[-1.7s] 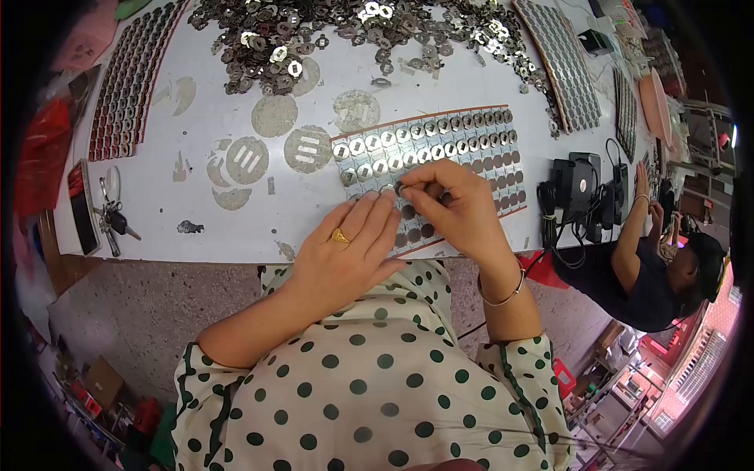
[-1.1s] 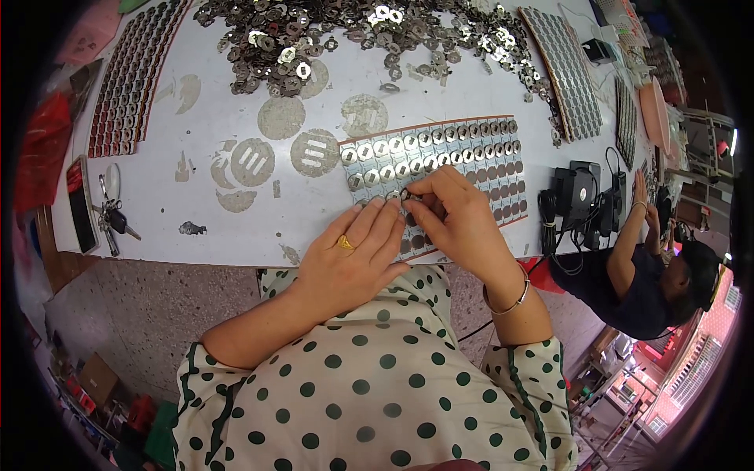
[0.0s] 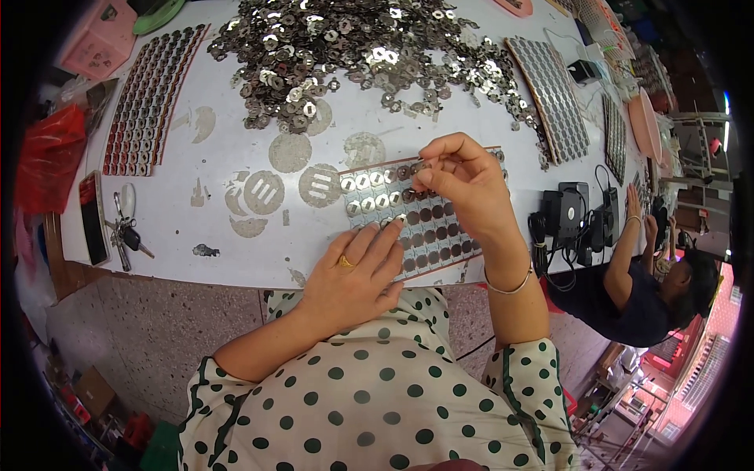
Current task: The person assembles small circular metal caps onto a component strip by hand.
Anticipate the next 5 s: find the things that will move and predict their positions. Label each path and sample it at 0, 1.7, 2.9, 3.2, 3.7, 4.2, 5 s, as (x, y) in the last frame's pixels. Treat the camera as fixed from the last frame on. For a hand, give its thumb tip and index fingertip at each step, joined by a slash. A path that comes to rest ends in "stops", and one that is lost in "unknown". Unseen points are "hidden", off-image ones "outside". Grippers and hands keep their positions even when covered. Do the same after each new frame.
small round metal cap: (421, 172) (417, 218) (412, 218) (407, 215) (415, 214) stops
left hand: (395, 283)/(395, 253) (393, 285)/(393, 253) (392, 282)/(396, 252) (392, 282)/(397, 251) (390, 283)/(399, 249) (395, 280)/(398, 252) (403, 272)/(408, 245)
right hand: (422, 174)/(421, 153) (422, 220)/(421, 197) (429, 224)/(418, 214) (424, 221)/(414, 211) (421, 220)/(425, 205) (420, 220)/(420, 206) (424, 134)/(407, 118)

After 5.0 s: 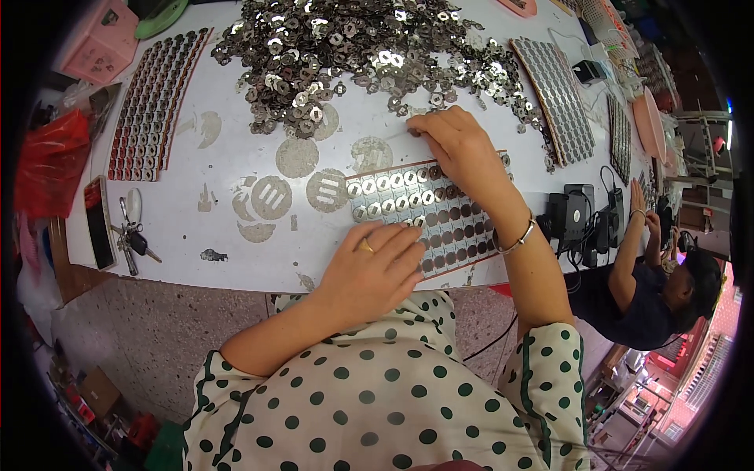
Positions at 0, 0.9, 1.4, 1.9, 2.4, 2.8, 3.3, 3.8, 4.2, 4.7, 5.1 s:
small round metal cap: (415, 131) (421, 187) (425, 224) (423, 219) (428, 219) (427, 216) (427, 216) hidden hidden hidden hidden
small round metal cap: hidden hidden hidden hidden hidden hidden (447, 149) (459, 189) (430, 213) stops
left hand: (411, 274)/(416, 248) (404, 222)/(406, 213) (422, 243)/(419, 231) (416, 287)/(417, 249) unknown
right hand: (430, 137)/(414, 122) (419, 230)/(408, 217) (433, 228)/(431, 216) (431, 224)/(431, 212) (431, 229)/(437, 219) (451, 159)/(446, 142) (453, 152)/(449, 129) (464, 190)/(460, 177) (438, 219)/(438, 211) (436, 222)/(438, 208) (436, 227)/(439, 212)

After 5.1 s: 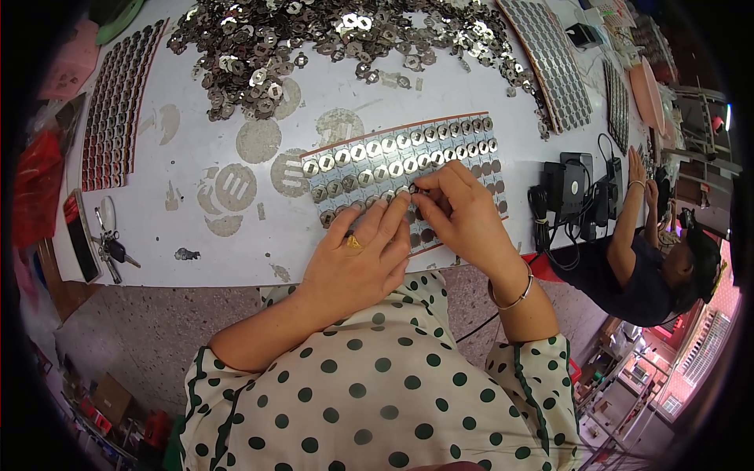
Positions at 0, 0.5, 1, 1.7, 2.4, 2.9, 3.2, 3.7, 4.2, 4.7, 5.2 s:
small round metal cap: hidden (407, 82) (399, 76) (415, 189) (425, 188) (421, 191) (423, 192) (424, 190) (414, 196) stops
small round metal cap: hidden hidden hidden hidden hidden hidden hidden hidden (450, 70) (431, 103) (449, 150)
left hand: (400, 257)/(398, 228) (404, 258)/(400, 229) (412, 256)/(407, 236) (406, 205)/(404, 178) (402, 239)/(409, 216) (412, 263)/(407, 218) unknown
right hand: (420, 202)/(423, 186) (423, 208)/(424, 191) (429, 108)/(408, 81) (430, 191)/(416, 156) (434, 189)/(433, 178) (433, 197)/(431, 186) (431, 196)/(430, 187) (427, 199)/(435, 191) (465, 79)/(457, 61) (432, 110)/(434, 90) (444, 155)/(440, 140)

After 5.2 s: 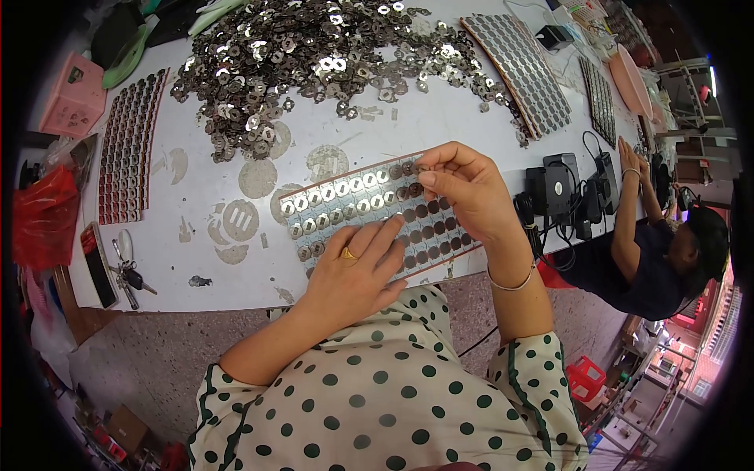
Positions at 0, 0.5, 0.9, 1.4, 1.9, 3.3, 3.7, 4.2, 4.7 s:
small round metal cap: (421, 171) (416, 206) (406, 216) stops
small round metal cap: hidden hidden hidden hidden hidden (391, 137) (380, 170) (430, 181) (417, 216)
left hand: (398, 282)/(397, 249) (400, 280)/(399, 250) (401, 281)/(399, 250) (401, 283)/(397, 255) (401, 283)/(398, 256) (399, 273)/(400, 238) (368, 167)/(377, 161) (385, 202)/(386, 178) (399, 272)/(405, 248)
right hand: (422, 176)/(417, 163) (421, 209)/(419, 198) (417, 218)/(412, 211) (415, 222)/(415, 209) (415, 225)/(420, 214) (395, 151)/(391, 126) (388, 181)/(386, 139) (431, 186)/(429, 171) (425, 222)/(422, 211)

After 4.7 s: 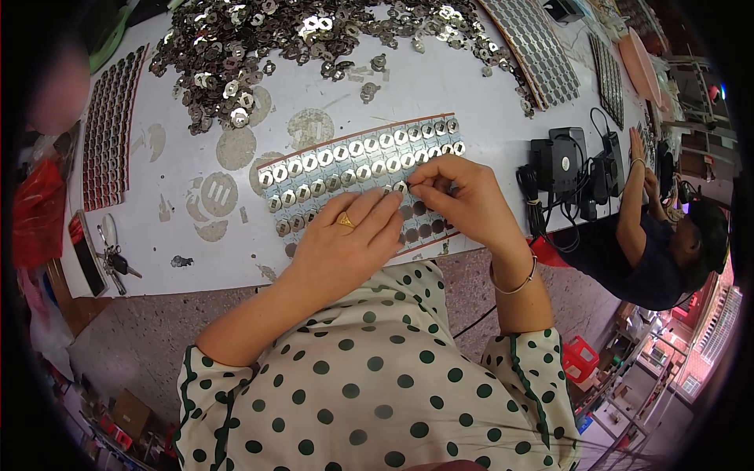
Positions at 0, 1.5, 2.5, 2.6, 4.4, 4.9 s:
small round metal cap: (369, 91) (369, 91) (380, 126) (380, 127) (426, 182) (425, 182)
left hand: (390, 246)/(397, 221) (405, 255)/(400, 228) (375, 139)/(370, 110) (372, 137)/(369, 111) (387, 238)/(398, 224) (386, 235)/(397, 221)
right hand: (419, 192)/(416, 181) (424, 141)/(418, 123) (393, 125)/(381, 109) (390, 127)/(378, 110) (430, 189)/(428, 179) (428, 195)/(432, 183)

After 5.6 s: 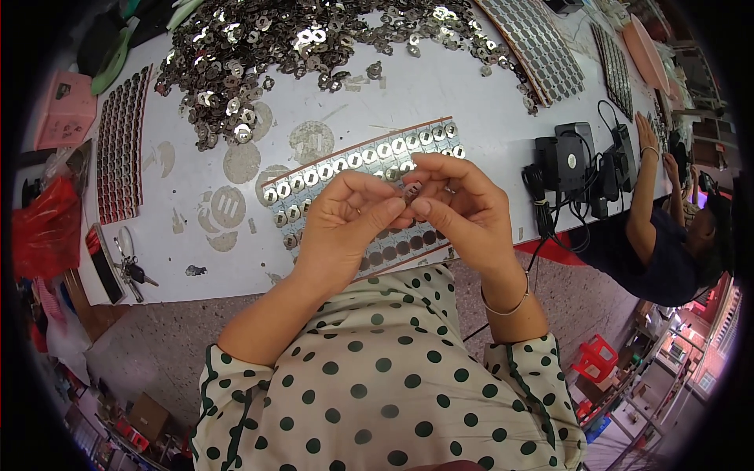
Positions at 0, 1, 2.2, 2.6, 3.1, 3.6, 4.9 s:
small round metal cap: (411, 192) (435, 183) hidden hidden hidden hidden hidden
bunch of loose metal caps: (512, 68) (512, 68) (459, 62) (444, 47) (498, 67) (477, 64) (419, 75)
left hand: (392, 205)/(387, 191) (423, 260)/(422, 217) (397, 271)/(400, 231) (398, 271)/(399, 231) (398, 272)/(401, 233) (398, 274)/(400, 236) (397, 261)/(398, 223)
right hand: (422, 204)/(414, 162) (442, 185)/(442, 176) (452, 75)/(438, 49) (433, 58)/(441, 34) (475, 71)/(496, 61) (471, 78)/(490, 61) (447, 169)/(443, 160)

